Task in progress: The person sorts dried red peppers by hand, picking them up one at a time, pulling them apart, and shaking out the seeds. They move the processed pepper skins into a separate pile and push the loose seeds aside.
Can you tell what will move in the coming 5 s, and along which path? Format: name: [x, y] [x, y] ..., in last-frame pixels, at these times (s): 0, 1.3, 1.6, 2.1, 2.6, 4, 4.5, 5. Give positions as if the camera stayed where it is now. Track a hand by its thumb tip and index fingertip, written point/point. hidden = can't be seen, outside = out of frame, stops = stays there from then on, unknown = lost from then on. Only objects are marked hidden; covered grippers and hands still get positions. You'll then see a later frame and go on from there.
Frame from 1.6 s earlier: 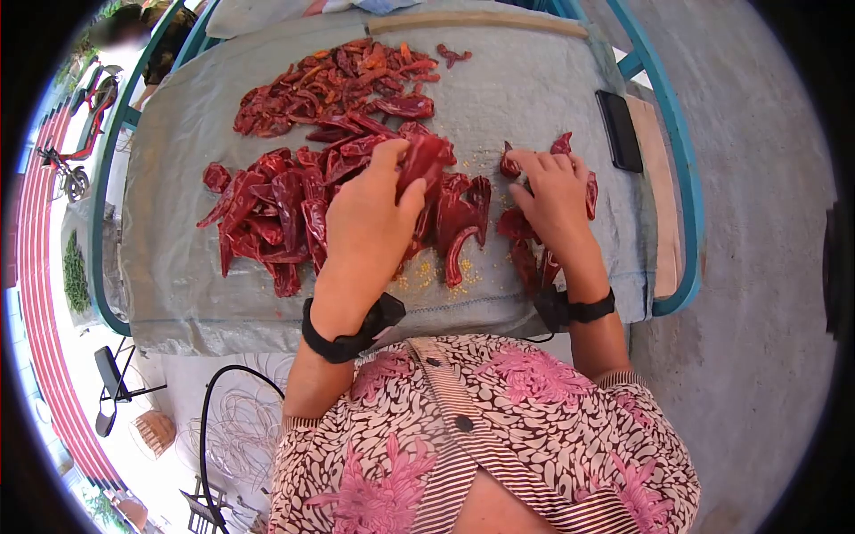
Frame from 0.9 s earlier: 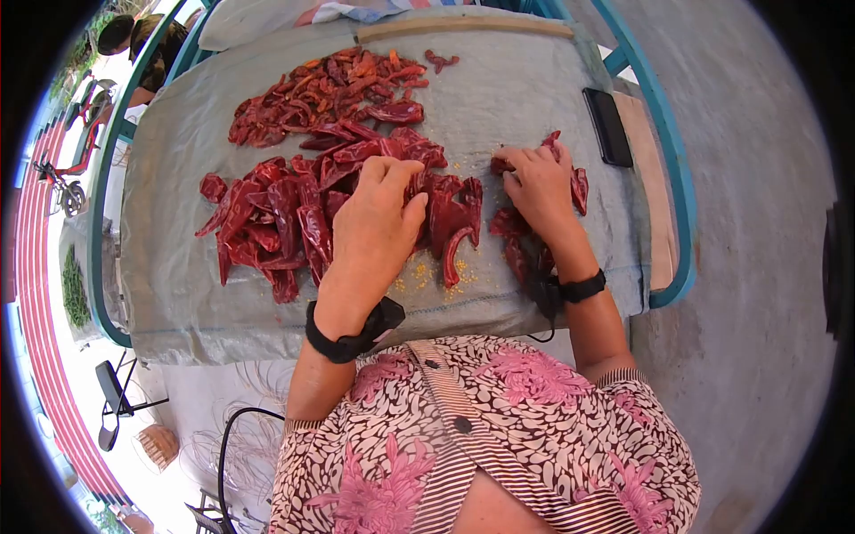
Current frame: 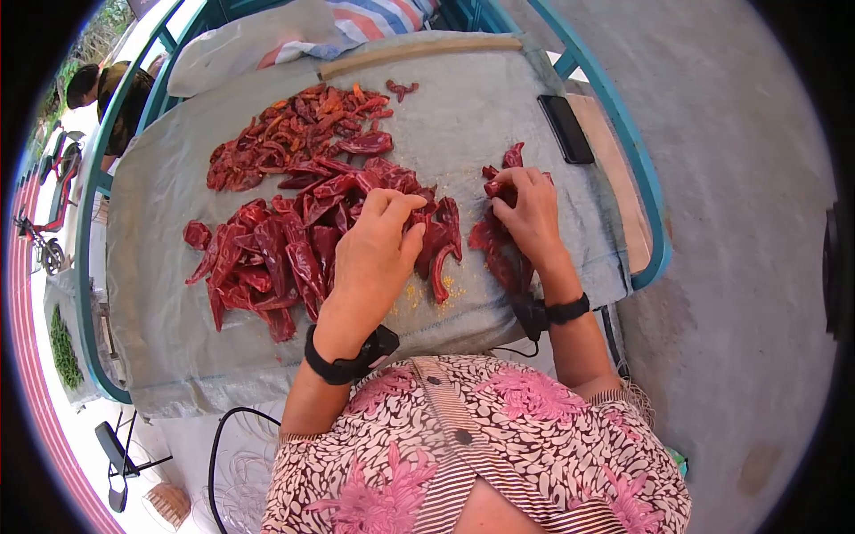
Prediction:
left hand: [417, 230]/[418, 203] [449, 216]/[455, 191] [437, 213]/[445, 206] [448, 229]/[456, 214] [435, 218]/[439, 198] [459, 240]/[477, 222] [449, 226]/[468, 208] [463, 223]/[474, 199]
right hand: [500, 199]/[498, 181] [464, 225]/[462, 206] [520, 214]/[528, 199] [503, 219]/[508, 194] [523, 228]/[531, 205] [485, 248]/[488, 229] [518, 213]/[527, 189] [498, 235]/[491, 205]

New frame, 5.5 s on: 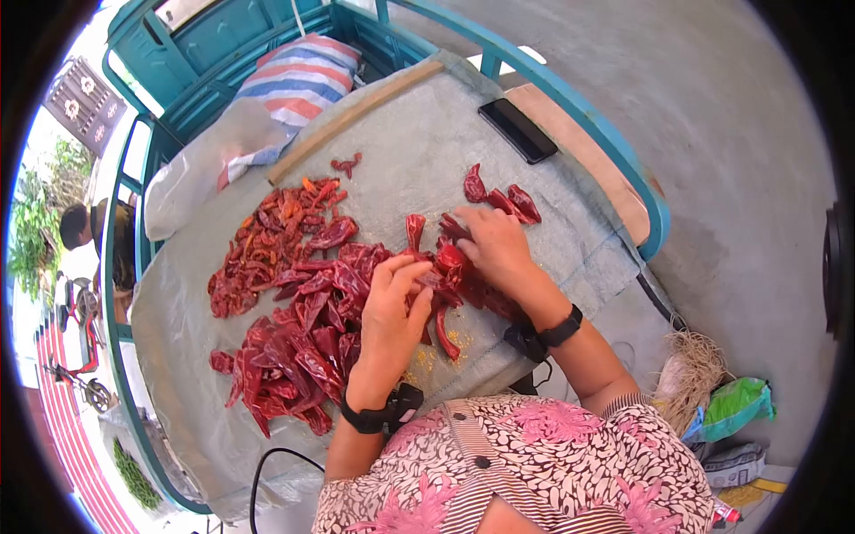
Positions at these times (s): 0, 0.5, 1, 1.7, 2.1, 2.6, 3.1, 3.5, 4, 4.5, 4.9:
narrow dark red pepper: [504, 204] [504, 204] [504, 204] [467, 259] hidden hidden hidden hidden hidden hidden hidden
left hand: [424, 293]/[426, 265] [429, 298]/[433, 268] [424, 286]/[421, 241] [425, 281]/[415, 247] [405, 281]/[396, 248] [428, 289]/[432, 266] [430, 307]/[437, 285] [387, 296]/[379, 270] [402, 317]/[387, 278] stops
right hand: [465, 237]/[459, 214] [479, 201]/[476, 177] [435, 295]/[420, 261] [465, 277]/[461, 257] [525, 215]/[525, 193] [517, 289]/[521, 263] [494, 311]/[496, 272] [512, 277]/[507, 250] [472, 246]/[461, 231] [484, 238]/[485, 219] [462, 267]/[467, 248]

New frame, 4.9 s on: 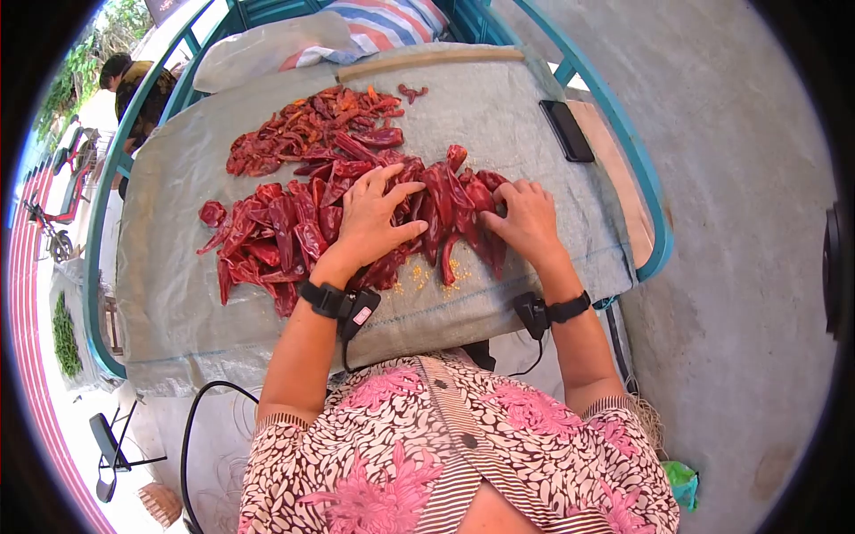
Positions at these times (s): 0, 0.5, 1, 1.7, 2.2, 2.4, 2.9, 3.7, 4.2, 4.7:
small pointed red pepper: hidden [521, 159] [542, 141] [536, 144] stops
short blunt red pepper: [457, 158] [457, 158] [457, 158] [483, 153] [502, 151] [486, 137] stops
right hand: [486, 214]/[496, 200] [513, 185]/[516, 175] [504, 166]/[502, 146] [470, 176]/[456, 159] [460, 201]/[469, 179] [451, 204]/[457, 175] [434, 220]/[441, 182] [443, 217]/[452, 180] [474, 241]/[473, 208] [470, 210]/[474, 176]

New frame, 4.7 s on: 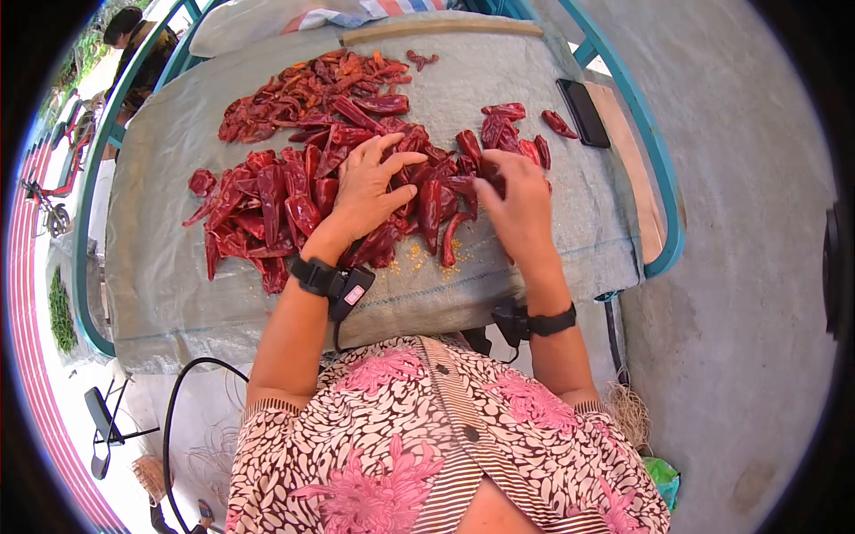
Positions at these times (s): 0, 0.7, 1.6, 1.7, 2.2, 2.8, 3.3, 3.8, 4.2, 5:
thin curved red pepper: [449, 238] [449, 238] [449, 238] [449, 238] [486, 196] [564, 193] stops
broad dark red pepper: [430, 210] [430, 210] [430, 210] [430, 210] [430, 210] [430, 210] [430, 210] [430, 210] [456, 209] [479, 164]
long dark red pepper: hidden [508, 233] [522, 206] [528, 178] hidden hidden hidden hidden hidden hidden
left hand: [411, 191]/[421, 160] [410, 191]/[421, 157] [408, 190]/[420, 156] [410, 190]/[421, 157] [408, 189]/[419, 156] [410, 189]/[418, 156] [409, 189]/[418, 158] [440, 192]/[443, 176] [441, 230]/[443, 198] [433, 174]/[441, 155]
right hand: [481, 188]/[488, 152] [511, 156]/[510, 131] [517, 210]/[517, 187] [530, 194]/[527, 171] [493, 206]/[494, 184] [459, 209]/[473, 165] [463, 205]/[470, 162] [459, 195]/[475, 154] [480, 189]/[496, 150] [481, 181]/[495, 142]

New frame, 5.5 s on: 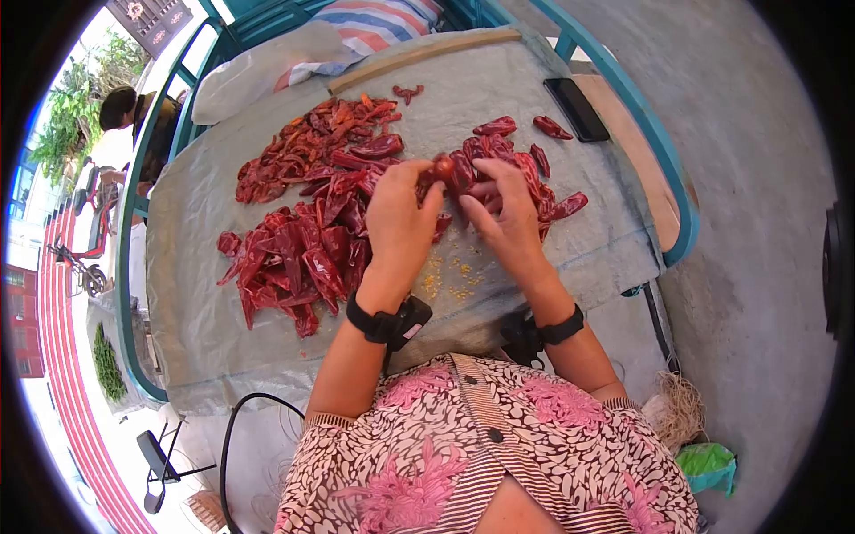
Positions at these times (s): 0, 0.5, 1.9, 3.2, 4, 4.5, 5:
wide flat red pepper: hidden hidden hidden hidden [433, 239] [433, 239] [454, 220]
left hand: [437, 188]/[428, 168] [443, 192]/[432, 163] [409, 201]/[405, 169] [414, 202]/[419, 187] [421, 187]/[427, 176] [431, 188]/[432, 175] [416, 199]/[418, 187]
right hand: [468, 202]/[477, 161] [479, 181]/[488, 138] [451, 194]/[457, 158] [457, 188]/[465, 150] [456, 217]/[459, 179] [478, 206]/[484, 172] [465, 232]/[456, 209]

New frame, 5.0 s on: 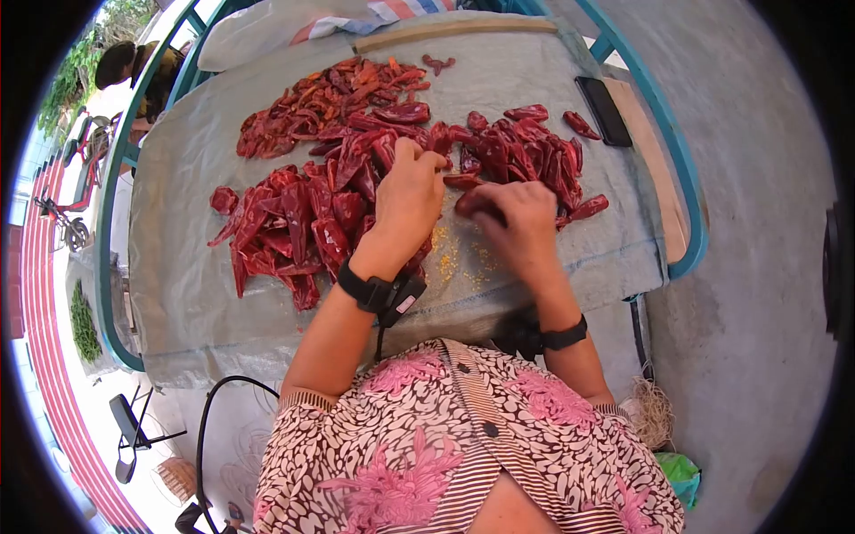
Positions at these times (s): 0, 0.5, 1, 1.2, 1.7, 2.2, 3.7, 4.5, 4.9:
wide flat red pepper: [476, 204] [489, 187] hidden hidden hidden hidden hidden hidden hidden
glossy red pepper: hidden hidden [445, 141] [474, 158] [480, 179] [479, 167] hidden hidden hidden
plump dark red pepper: hidden hidden hidden hidden hidden hidden [490, 218] [463, 218] [463, 218]
left hand: [435, 175]/[438, 163] [420, 192]/[423, 168] [444, 178]/[443, 158] [476, 206]/[483, 180] [418, 220]/[414, 204] [420, 202]/[428, 174] [473, 195]/[477, 184] [400, 146]/[410, 126] [402, 142]/[410, 127]
right hand: [481, 217]/[477, 193] [512, 180]/[542, 143] [465, 210]/[485, 158] [467, 202]/[489, 156] [488, 201]/[501, 164] [497, 185]/[506, 154] [488, 209]/[506, 178] [504, 206]/[529, 176] [499, 206]/[521, 177]

